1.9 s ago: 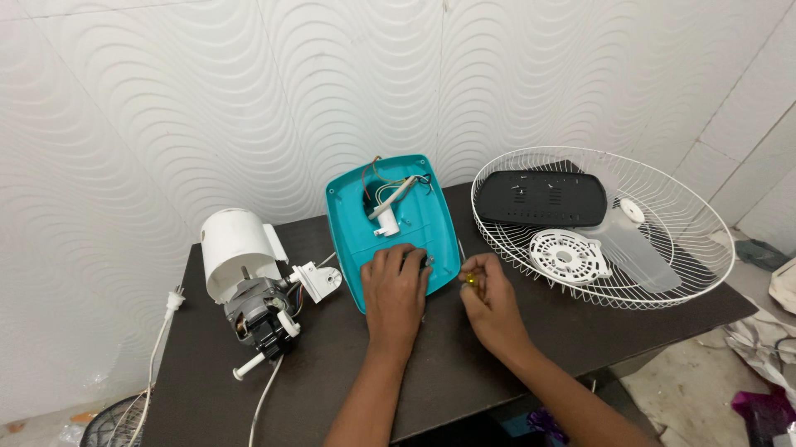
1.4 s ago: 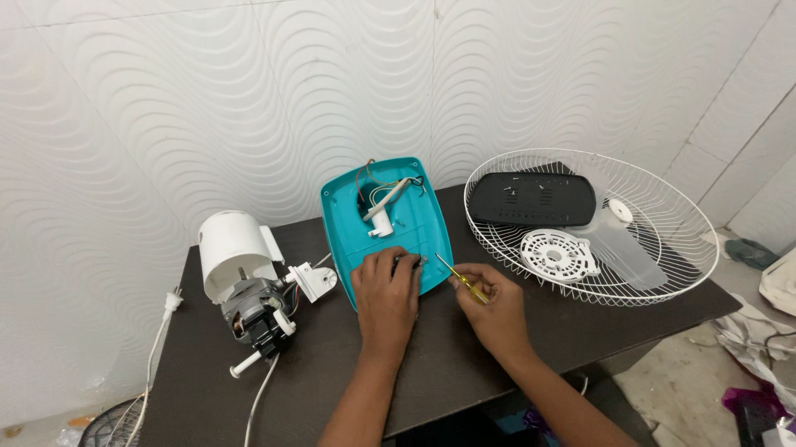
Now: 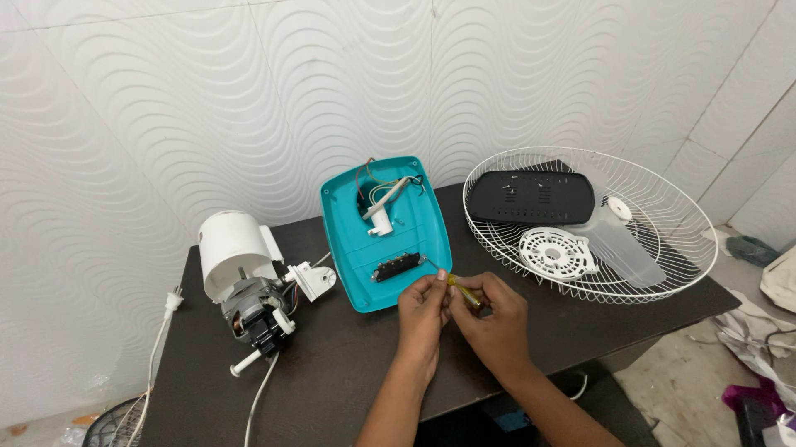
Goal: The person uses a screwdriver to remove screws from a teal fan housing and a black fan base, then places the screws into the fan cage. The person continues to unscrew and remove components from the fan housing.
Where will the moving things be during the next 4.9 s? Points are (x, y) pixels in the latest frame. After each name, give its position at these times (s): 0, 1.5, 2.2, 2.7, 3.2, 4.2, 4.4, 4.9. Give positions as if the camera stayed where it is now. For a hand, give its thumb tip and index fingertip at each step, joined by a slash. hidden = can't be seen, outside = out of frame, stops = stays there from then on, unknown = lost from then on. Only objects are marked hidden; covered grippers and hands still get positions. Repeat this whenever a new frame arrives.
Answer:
yellow-handled screwdriver: (454, 282) (453, 283) (453, 282) (452, 282) (448, 279) (443, 270) stops
left hand: (442, 271)/(456, 286) (440, 271)/(455, 287) (438, 270)/(454, 287) (440, 268)/(448, 288) (436, 265)/(450, 276) (433, 263)/(451, 265) stops

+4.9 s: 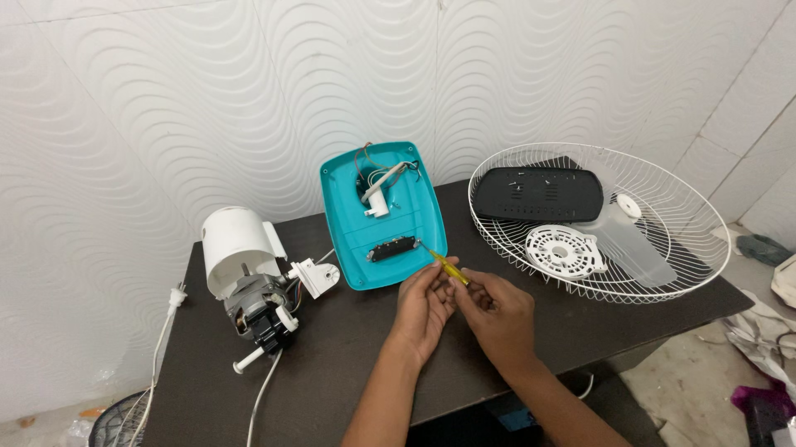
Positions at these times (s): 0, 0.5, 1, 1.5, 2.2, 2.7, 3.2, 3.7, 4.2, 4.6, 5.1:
yellow-handled screwdriver: (448, 267) (447, 264) (445, 259) (446, 261) (445, 255) stops
left hand: (435, 263)/(455, 262) (436, 257)/(455, 260) (437, 255)/(453, 257) (433, 259)/(448, 259) (431, 251)/(449, 256) (431, 255)/(451, 260) (429, 251)/(452, 245) (429, 243)/(450, 249) (437, 248)/(453, 243) (432, 249)/(454, 242) (432, 242)/(452, 246)
right hand: (455, 284)/(463, 270) (454, 281)/(463, 271) (451, 269)/(464, 276) (446, 283)/(461, 257) (456, 270)/(468, 270) (456, 276)/(463, 247) (455, 266)/(465, 260) (454, 268)/(461, 252) (455, 265)/(466, 241) (452, 261)/(468, 259) (447, 264)/(456, 251)

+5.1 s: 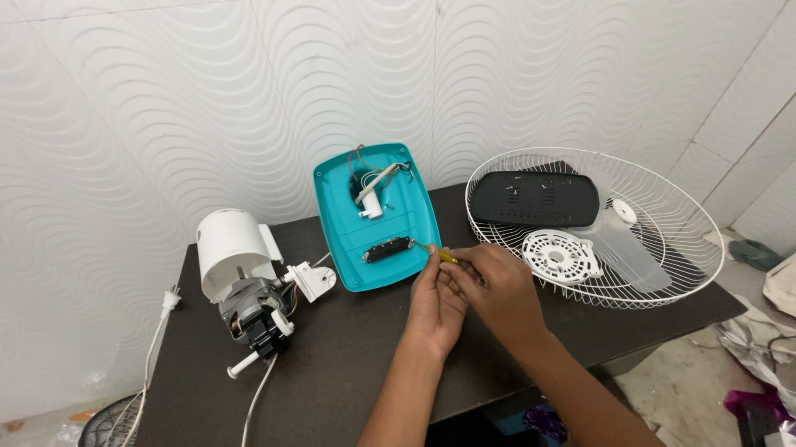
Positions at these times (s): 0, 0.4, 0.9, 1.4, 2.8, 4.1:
left hand: (431, 245)/(450, 249) (436, 253)/(452, 244) (431, 248)/(453, 250) (434, 252)/(452, 239) (358, 247)/(340, 219) (348, 248)/(356, 251)

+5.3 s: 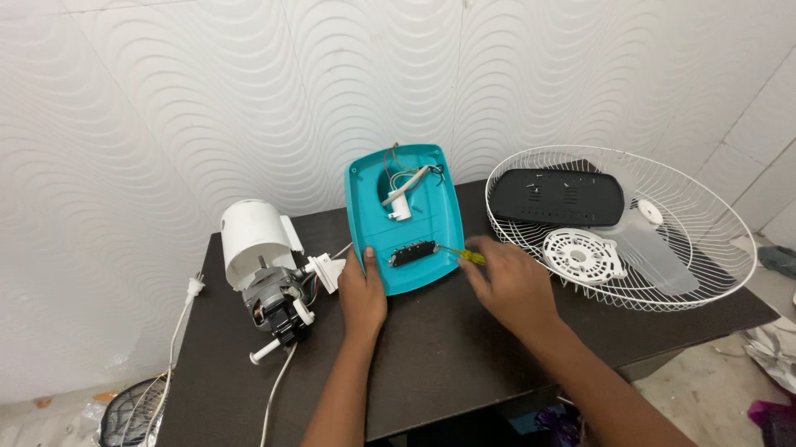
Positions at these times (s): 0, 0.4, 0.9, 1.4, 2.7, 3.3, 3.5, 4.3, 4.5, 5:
yellow-handled screwdriver: (466, 255) (465, 248) (468, 249) (461, 254) (462, 248) (465, 248) (466, 247) (434, 272) stops
left hand: (368, 245)/(374, 246) (369, 244)/(376, 247) (370, 245)/(372, 243) (368, 245)/(374, 245) (369, 244)/(379, 252) (371, 244)/(379, 252) (370, 245)/(378, 251) (391, 247)/(382, 242) stops
right hand: (464, 261)/(475, 255) (467, 253)/(474, 249) (467, 262)/(477, 242) (457, 255)/(482, 265) (454, 250)/(468, 255) (456, 248)/(467, 254) (456, 247)/(466, 251) (429, 279)/(436, 267) (424, 276)/(430, 264) (423, 276)/(428, 265)

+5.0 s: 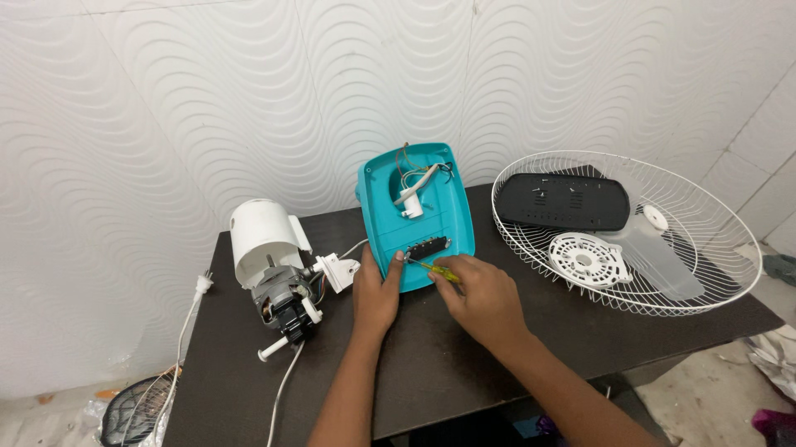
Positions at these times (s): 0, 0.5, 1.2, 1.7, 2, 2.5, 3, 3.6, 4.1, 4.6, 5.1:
yellow-handled screwdriver: (438, 271) (437, 272) (430, 265) (438, 270) (485, 256) (482, 260) (474, 255) (471, 249) (470, 249) (471, 255) (485, 247)
left hand: (399, 249)/(390, 246) (400, 251)/(390, 248) (392, 251)/(386, 246) (386, 251)/(376, 240) stops
right hand: (432, 277)/(437, 266) (428, 277)/(436, 268) (419, 265)/(433, 277) (428, 269)/(434, 267) (479, 260)/(478, 248) (477, 266)/(476, 253) (477, 264)/(476, 249) (471, 250)/(472, 245) (471, 247)/(479, 260) (478, 251)/(473, 272) (493, 255)/(481, 275)

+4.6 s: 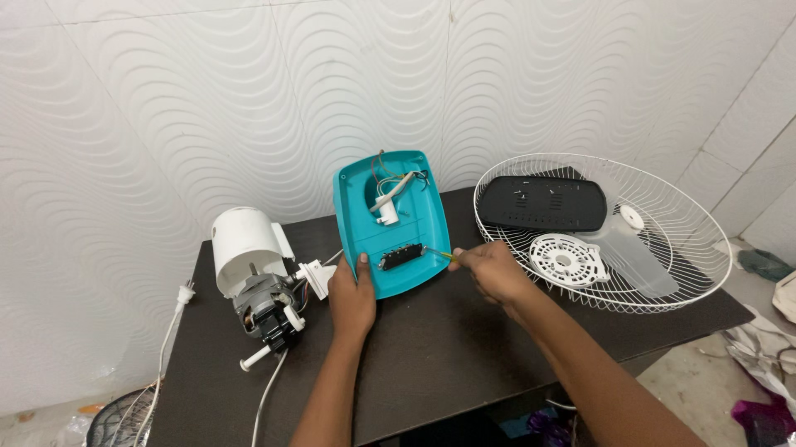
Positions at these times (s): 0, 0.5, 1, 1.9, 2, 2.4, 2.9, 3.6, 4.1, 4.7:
yellow-handled screwdriver: (450, 257) (462, 249) (479, 254) (481, 260) (487, 266) (603, 198) (623, 222) (662, 228) (670, 248) (583, 233)
teal fan housing: (393, 223) (400, 227) (403, 226) (400, 238) (400, 244) (396, 249) (403, 237) stops
black fan base plate: (542, 204) (542, 204) (542, 204) (542, 204) (542, 204) (542, 204) (541, 203) (561, 200) (553, 239) (543, 257)
left hand: (361, 252)/(367, 258) (363, 255)/(367, 254) (365, 254)/(368, 246) (353, 255)/(328, 234) (349, 257)/(325, 235) (353, 261)/(322, 236) (460, 276)/(468, 243) (484, 264)/(494, 245) (475, 239)/(463, 224) (499, 271)/(477, 252)
right hand: (457, 252)/(453, 273) (470, 256)/(460, 276) (477, 255)/(468, 279) (468, 257)/(461, 272) (467, 258)/(465, 269) (580, 203)/(597, 203) (595, 218)/(598, 230) (630, 225)/(628, 233) (636, 252)/(635, 269) (564, 240)/(571, 235)

